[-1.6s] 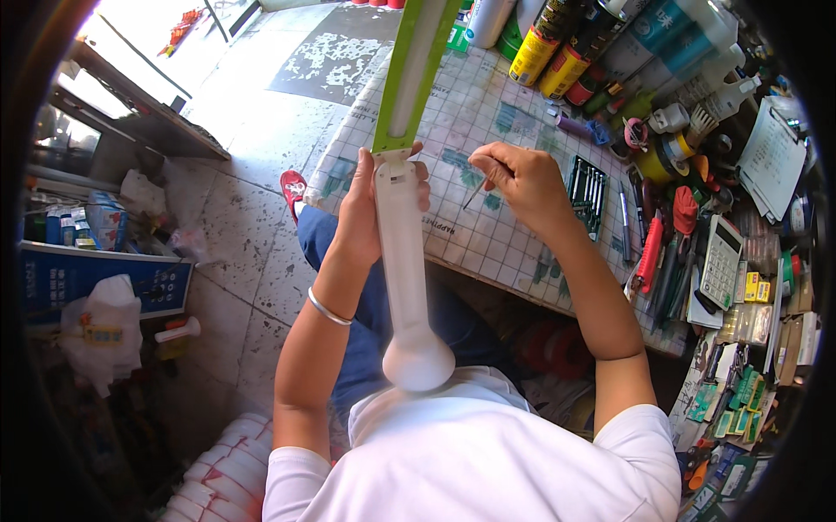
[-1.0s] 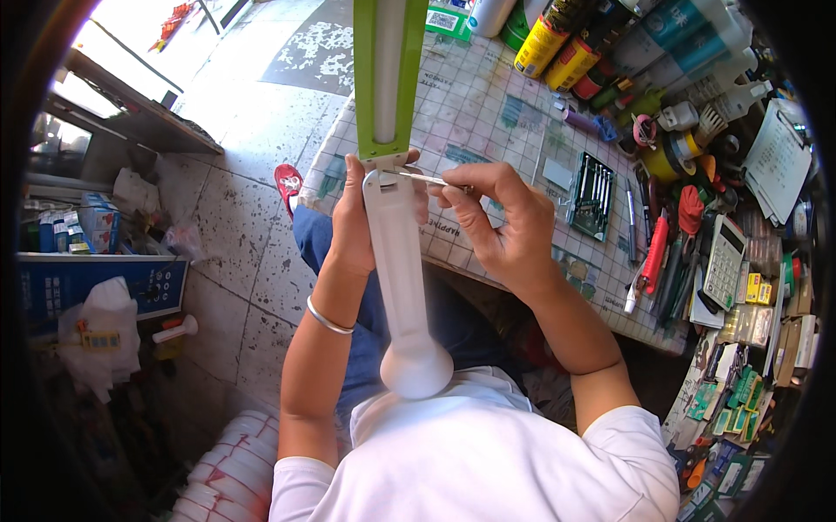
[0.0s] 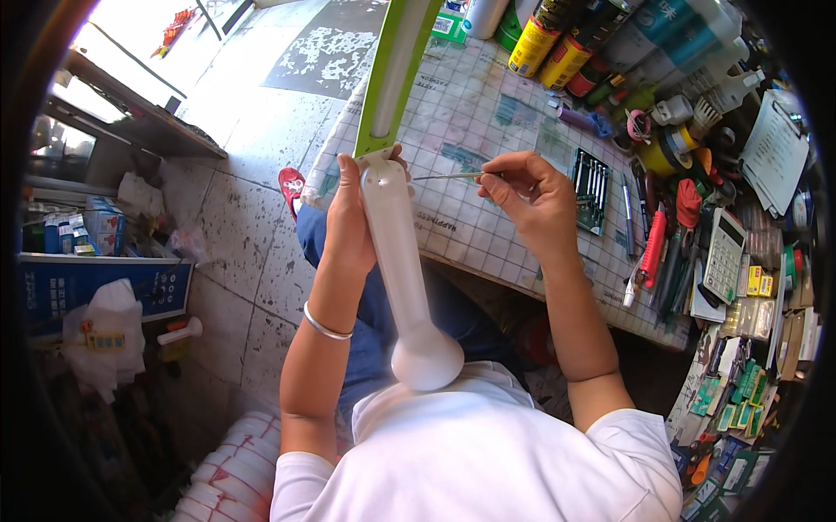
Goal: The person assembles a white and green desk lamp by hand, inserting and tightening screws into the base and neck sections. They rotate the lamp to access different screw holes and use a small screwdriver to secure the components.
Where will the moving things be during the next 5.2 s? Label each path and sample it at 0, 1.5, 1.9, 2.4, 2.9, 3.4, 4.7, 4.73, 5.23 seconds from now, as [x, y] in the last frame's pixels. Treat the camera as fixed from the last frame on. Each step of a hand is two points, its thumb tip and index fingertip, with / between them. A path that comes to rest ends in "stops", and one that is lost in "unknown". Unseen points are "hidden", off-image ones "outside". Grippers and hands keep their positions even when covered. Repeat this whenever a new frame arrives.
white and green desk lamp: [387, 198] [402, 235] [404, 228] [434, 193] [426, 196] [413, 152] [342, 231] [355, 225] [409, 193]
small metal screwdriver: [452, 176] [481, 172] [481, 172] [481, 172] [481, 172] [481, 172] [481, 172] [481, 172] [480, 152]
left hand: [339, 156]/[398, 148] [435, 186]/[420, 171] [400, 223]/[412, 188] [423, 374]/[420, 322] [426, 365]/[427, 328] [427, 343]/[426, 312] [281, 195]/[351, 158] [286, 189]/[360, 153] [368, 131]/[431, 140]
right hand: [489, 178]/[490, 169] [398, 300]/[406, 250] [400, 302]/[404, 248] [415, 333]/[412, 285] [423, 344]/[410, 289] [450, 398]/[433, 336] [490, 242]/[492, 215] [500, 199]/[507, 178] [514, 157]/[514, 145]

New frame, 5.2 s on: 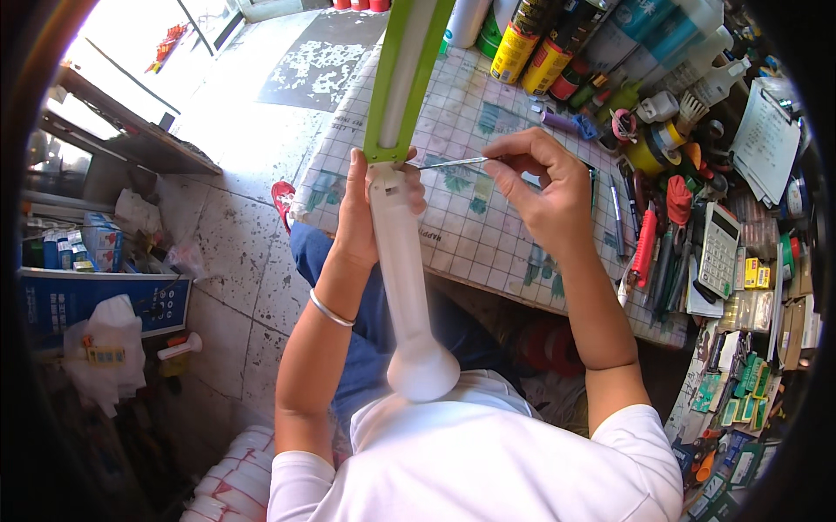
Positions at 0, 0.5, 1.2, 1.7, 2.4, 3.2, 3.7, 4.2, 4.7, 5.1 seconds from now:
small metal screwdriver: [457, 162] [372, 124] [510, 190] [498, 191] [479, 194] hidden hidden [454, 165] [405, 183] [404, 186]
left hand: [350, 146]/[413, 152] [344, 154]/[419, 164] [351, 154]/[423, 166] [361, 155]/[431, 171] [360, 158]/[425, 168] [358, 157]/[424, 167] [356, 148]/[419, 156] stops
right hand: [492, 165]/[492, 153] [407, 87]/[399, 89] [404, 116]/[403, 100] [435, 101]/[406, 96] [400, 120]/[424, 110] [375, 134]/[412, 106] [431, 143]/[453, 148] [466, 163]/[464, 154] [421, 194]/[428, 182] [422, 201]/[436, 196]

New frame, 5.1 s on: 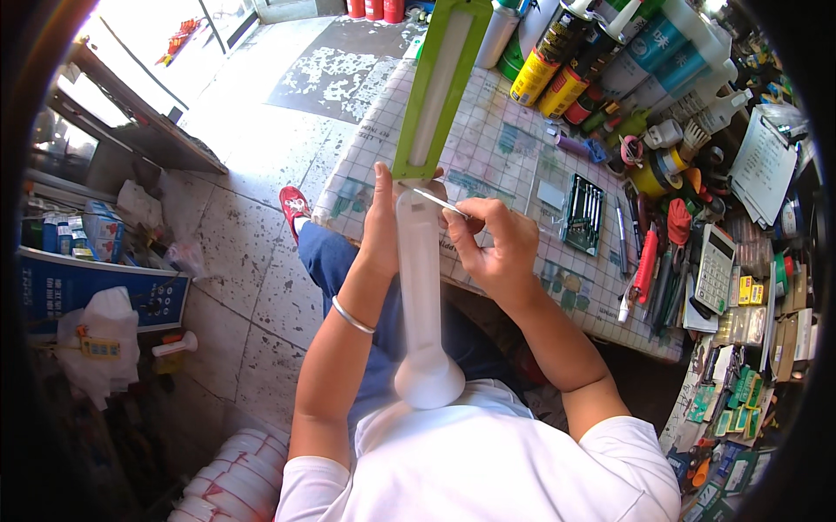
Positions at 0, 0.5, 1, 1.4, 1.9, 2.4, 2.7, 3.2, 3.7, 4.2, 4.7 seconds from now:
small metal screwdriver: [435, 200] [436, 199] [438, 200] [439, 200] [434, 201] [443, 212] [433, 208] [432, 188] [428, 198] [428, 196] [418, 198]
left hand: [376, 162]/[438, 172] [375, 162]/[439, 172] [378, 160]/[440, 172] [378, 162]/[437, 173] [381, 163]/[436, 170] [388, 169]/[449, 175] [375, 176]/[434, 180] [383, 161]/[430, 175] [375, 170]/[419, 177] [369, 171]/[416, 177] [369, 171]/[417, 169]

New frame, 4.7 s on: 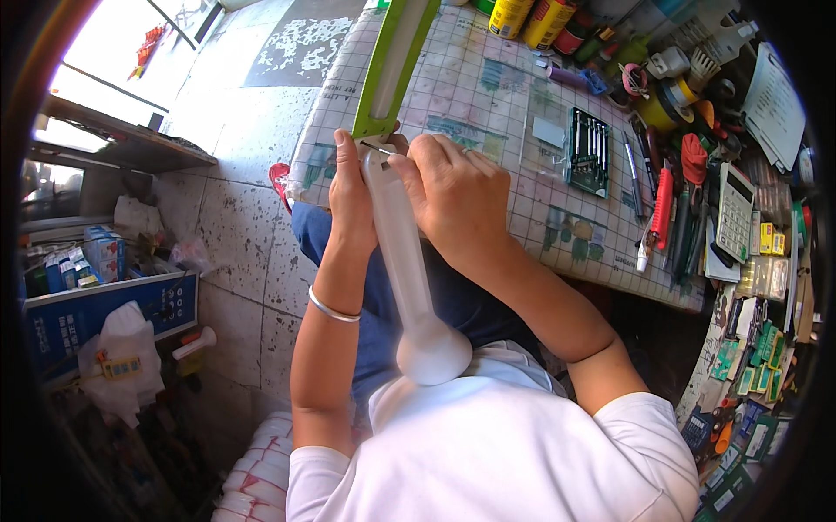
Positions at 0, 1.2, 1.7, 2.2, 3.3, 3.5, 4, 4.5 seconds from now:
small metal screwdriver: [388, 153] [393, 156] [410, 156] [415, 156] [410, 155] stops
right hand: [395, 157]/[419, 162] [405, 163]/[411, 149] [416, 159]/[418, 145] [426, 152]/[426, 146] [420, 156]/[427, 165] [417, 158]/[428, 163] [417, 164]/[423, 164] [414, 163]/[406, 156]

